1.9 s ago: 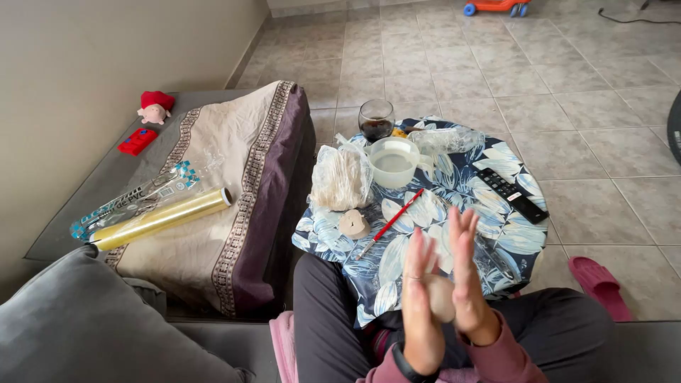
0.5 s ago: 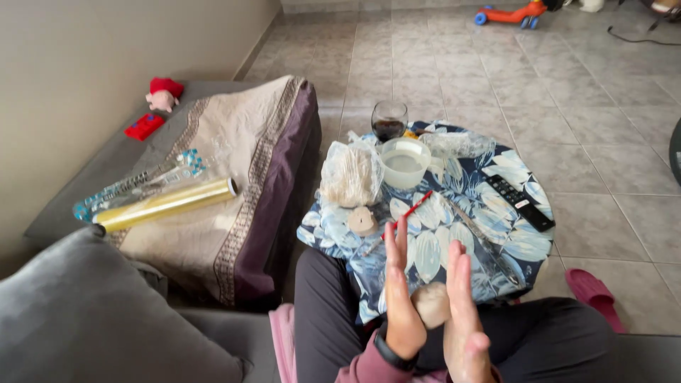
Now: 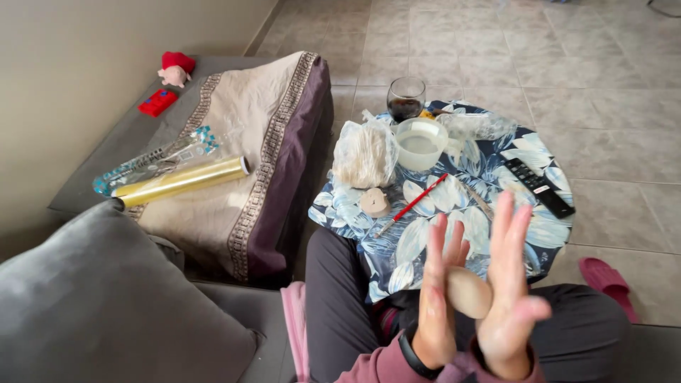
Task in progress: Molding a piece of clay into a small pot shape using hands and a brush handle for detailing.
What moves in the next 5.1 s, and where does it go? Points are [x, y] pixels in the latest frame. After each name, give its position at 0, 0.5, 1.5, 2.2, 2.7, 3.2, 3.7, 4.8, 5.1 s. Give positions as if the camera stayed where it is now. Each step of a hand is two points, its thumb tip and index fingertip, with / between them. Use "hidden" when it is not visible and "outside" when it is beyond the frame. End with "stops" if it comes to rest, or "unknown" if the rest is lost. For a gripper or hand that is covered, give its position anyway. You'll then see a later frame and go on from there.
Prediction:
ball of beige clay: [468, 292] [472, 281] [441, 268] [473, 279] [460, 287] [445, 299] [455, 307] [469, 302] [484, 299]
left hand: [427, 276]/[420, 220] [427, 236]/[438, 208] [414, 230]/[407, 205] [427, 247]/[437, 224] [424, 266]/[452, 224] [399, 255]/[419, 208] [406, 290]/[452, 220] [463, 274]/[481, 217] [468, 284]/[484, 230]
right hand: [537, 321]/[504, 214] [455, 262]/[442, 266] [471, 245]/[437, 225] [487, 249]/[477, 270] [498, 291]/[476, 220] [468, 317]/[442, 278] [495, 346]/[466, 285] [526, 348]/[521, 267] [538, 310]/[541, 238]

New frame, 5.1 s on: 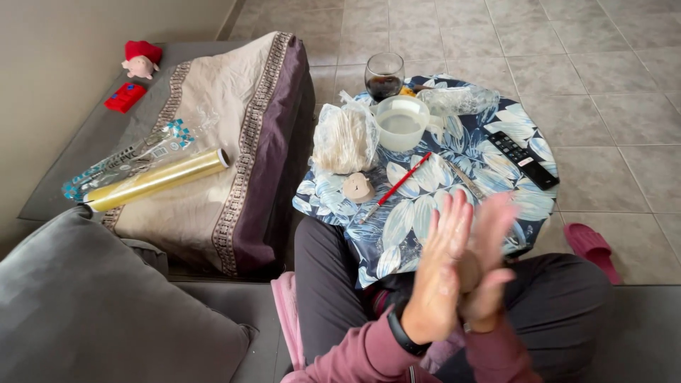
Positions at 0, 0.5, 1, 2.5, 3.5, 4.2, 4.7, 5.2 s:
ball of beige clay: [466, 272] [445, 266] [475, 264] [471, 273] [447, 297] [431, 267] [419, 256] [452, 262]
left hand: [448, 260]/[464, 202] [387, 229]/[394, 172] [394, 232]/[414, 196] [393, 216]/[436, 197] [423, 250]/[431, 194] [398, 230]/[388, 194] [397, 221]/[423, 236] [394, 270]/[379, 209]
right hand: [521, 280]/[524, 205] [494, 274]/[453, 227] [500, 225]/[485, 252] [501, 255]/[464, 264] [480, 317]/[452, 252] [452, 268]/[423, 231] [540, 258]/[499, 222] [468, 234]/[462, 242]

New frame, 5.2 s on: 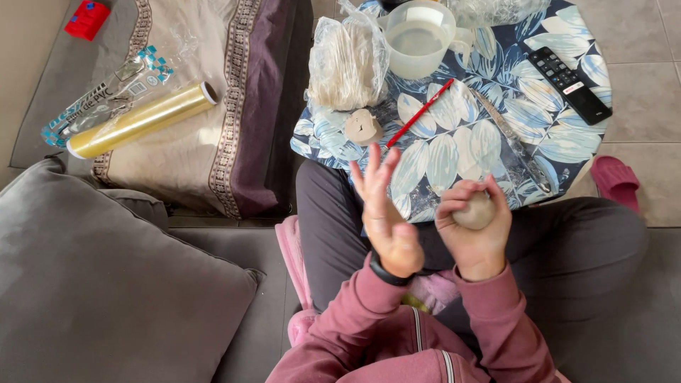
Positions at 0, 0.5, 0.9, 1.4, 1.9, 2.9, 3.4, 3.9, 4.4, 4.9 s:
ball of beige clay: [473, 211] [435, 186] hidden hidden hidden [477, 228] [443, 229] [490, 247] [491, 242] [484, 234]
left hand: [411, 234]/[393, 157] [346, 190]/[367, 144] [347, 178]/[365, 141] [347, 175]/[375, 144] [355, 172]/[389, 148] [481, 216]/[482, 145] [397, 180]/[431, 114] [462, 234]/[459, 136] [441, 233]/[451, 149] [404, 226]/[438, 164]
right hand: [494, 178]/[487, 188] [425, 168]/[415, 154] [396, 178]/[401, 144] [452, 178]/[454, 160] [429, 196]/[439, 177] [537, 231]/[518, 141] [483, 249]/[454, 202] [570, 249]/[517, 136] [581, 229]/[592, 133] [572, 205]/[533, 120]

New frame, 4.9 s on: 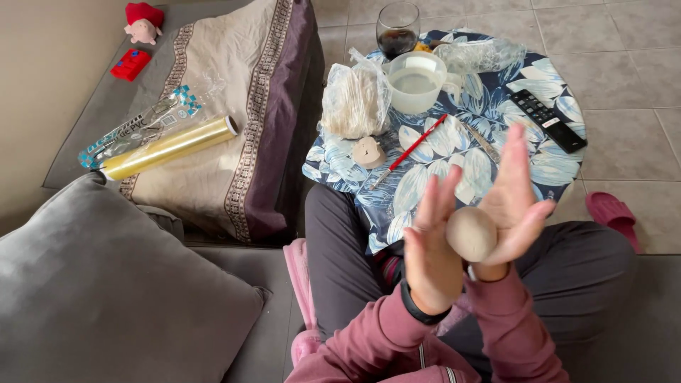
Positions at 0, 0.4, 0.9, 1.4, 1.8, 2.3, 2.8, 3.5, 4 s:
ball of beige clay: [471, 234] [478, 244] [477, 241] [479, 220] [456, 197] [450, 198] [447, 203] [448, 194] [448, 194]
red-handled paintbrush: [410, 150] [410, 150] [410, 150] [410, 150] [410, 150] [410, 150] [410, 150] [410, 150] [422, 163]
left hand: [406, 231]/[436, 180] [459, 242]/[498, 209] [506, 276]/[497, 218] [401, 202]/[439, 181] [471, 208]/[455, 169] [454, 209]/[450, 175] [446, 223]/[446, 186] [402, 203]/[394, 173] [388, 191]/[397, 179]
right hand: [545, 215]/[512, 146] [565, 250]/[525, 173] [507, 221]/[466, 188] [505, 188]/[489, 205] [526, 181]/[491, 153] [435, 215]/[448, 178] [441, 215]/[450, 189] [471, 185]/[472, 166] [462, 195]/[445, 171]

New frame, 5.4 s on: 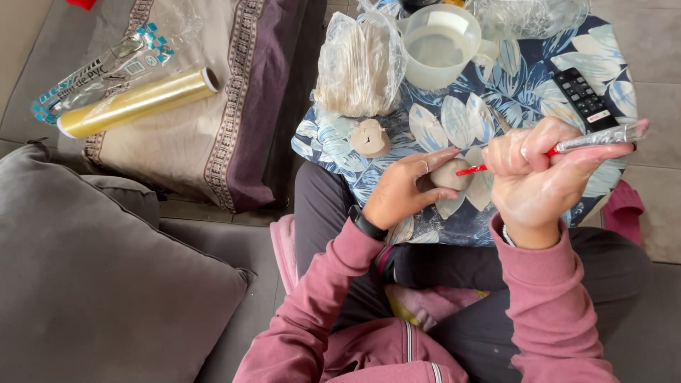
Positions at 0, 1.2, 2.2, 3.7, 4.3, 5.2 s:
red-handled paintbrush: [543, 152] [464, 105] [501, 95] hidden outside [589, 115]
left hand: [455, 200]/[457, 151] [455, 196]/[452, 154] [455, 192]/[451, 151] [452, 185]/[446, 146] [458, 189]/[452, 147] [462, 186]/[456, 144]
right hand: [623, 156]/[548, 170] [492, 83]/[460, 132] [567, 39]/[526, 84] unknown

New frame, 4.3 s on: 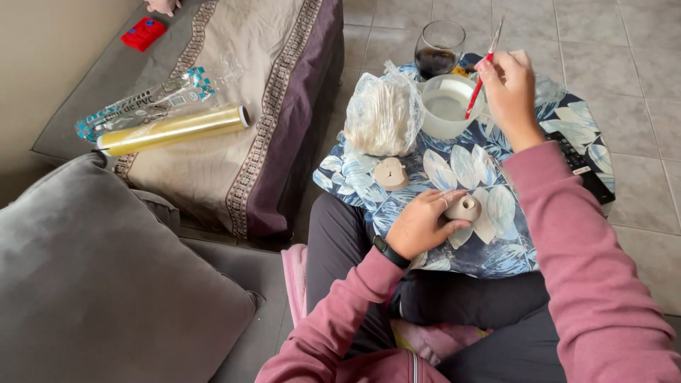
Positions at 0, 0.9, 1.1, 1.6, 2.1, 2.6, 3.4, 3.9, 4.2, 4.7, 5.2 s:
red-handled paintbrush: [485, 69] [573, 172] [567, 182] [515, 180] [545, 193] [503, 149] [469, 196] [515, 162] [535, 214] [479, 147] [535, 217]
right hand: [484, 63]/[481, 66] [588, 157]/[579, 156] [552, 177]/[549, 180] [497, 187]/[508, 189] [534, 205]/[521, 175] [511, 126]/[513, 158] [444, 187]/[451, 199] [553, 114]/[552, 140] [565, 208]/[552, 219] [478, 110]/[487, 141] [557, 211]/[542, 219]

